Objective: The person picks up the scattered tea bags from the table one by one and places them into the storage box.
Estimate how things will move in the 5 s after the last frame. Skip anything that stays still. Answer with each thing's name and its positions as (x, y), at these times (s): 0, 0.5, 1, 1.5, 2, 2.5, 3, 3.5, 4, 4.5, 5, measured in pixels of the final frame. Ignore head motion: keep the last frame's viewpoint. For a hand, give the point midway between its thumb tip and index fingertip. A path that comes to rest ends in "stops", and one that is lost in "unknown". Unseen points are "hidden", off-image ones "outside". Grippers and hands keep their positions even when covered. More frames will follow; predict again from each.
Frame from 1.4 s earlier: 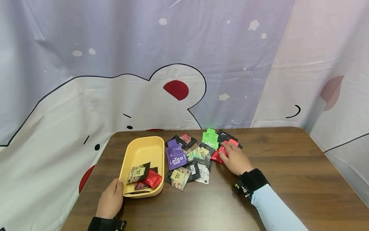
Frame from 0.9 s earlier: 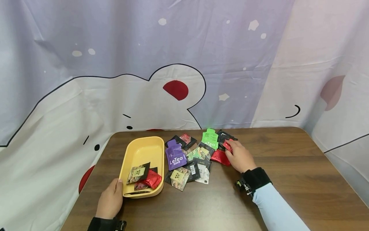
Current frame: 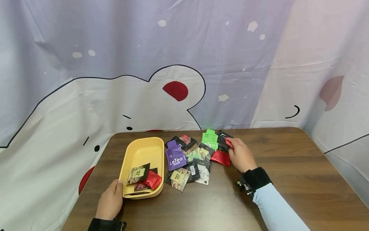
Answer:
coral red LeTea tea bag: (229, 143) (226, 143) (219, 143) (209, 144) (193, 145) (172, 150) (150, 160) (139, 166) (138, 166) (140, 166) (145, 165)
right hand: (231, 144) (227, 143) (219, 142) (209, 143) (193, 144) (172, 150) (149, 160) (138, 166) (139, 167) (133, 171) (141, 164)

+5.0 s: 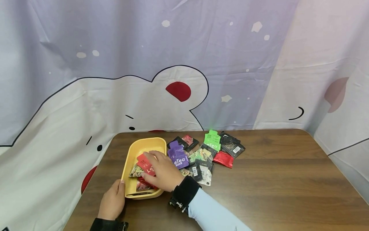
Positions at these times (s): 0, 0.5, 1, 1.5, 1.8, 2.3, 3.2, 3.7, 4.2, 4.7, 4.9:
purple LeTea tea bag: (179, 157) (179, 157) (179, 157) (172, 156) (172, 156) (172, 155) (175, 146) (175, 143) (152, 156) (137, 172) (137, 173)
right hand: (143, 165) (159, 151) (169, 152) (170, 162) (172, 161) (173, 160) (177, 147) (176, 144) (155, 159) (140, 175) (139, 176)

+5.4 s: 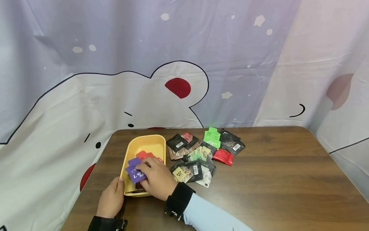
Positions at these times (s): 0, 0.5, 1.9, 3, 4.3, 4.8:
black tea bag with yellow label: (181, 173) (181, 173) hidden (178, 177) (182, 157) (170, 154)
right hand: (139, 174) (133, 177) (162, 165) (175, 179) (184, 161) (171, 158)

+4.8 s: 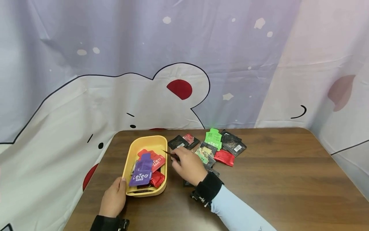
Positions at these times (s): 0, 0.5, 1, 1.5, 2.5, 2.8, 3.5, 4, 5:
black tea bag with yellow label: (171, 155) (149, 160) (145, 162) (146, 176) (153, 175) stops
right hand: (173, 158) (151, 163) (144, 165) (135, 171) (156, 167) (172, 167) (187, 177) stops

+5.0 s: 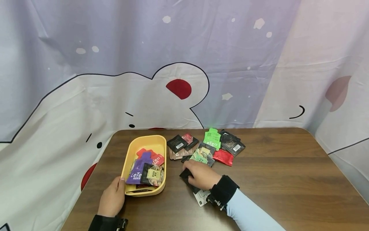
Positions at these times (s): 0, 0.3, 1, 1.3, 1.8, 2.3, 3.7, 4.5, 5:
black tea bag with barcode: (186, 175) (184, 171) (165, 167) (156, 164) (139, 165) (136, 167) (143, 178) stops
right hand: (187, 176) (185, 171) (165, 166) (156, 162) (137, 162) (134, 166) (138, 168) (184, 182) (198, 191)

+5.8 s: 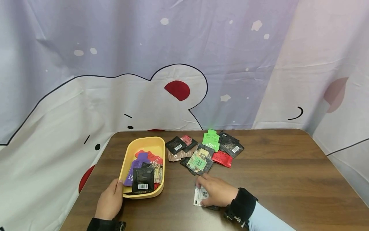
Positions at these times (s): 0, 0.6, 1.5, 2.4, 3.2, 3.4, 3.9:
white patterned tea bag with black edge: (202, 194) (200, 186) (159, 166) (140, 164) (143, 167) stops
right hand: (201, 198) (200, 188) (159, 166) (140, 165) (140, 163) (143, 163) (159, 159)

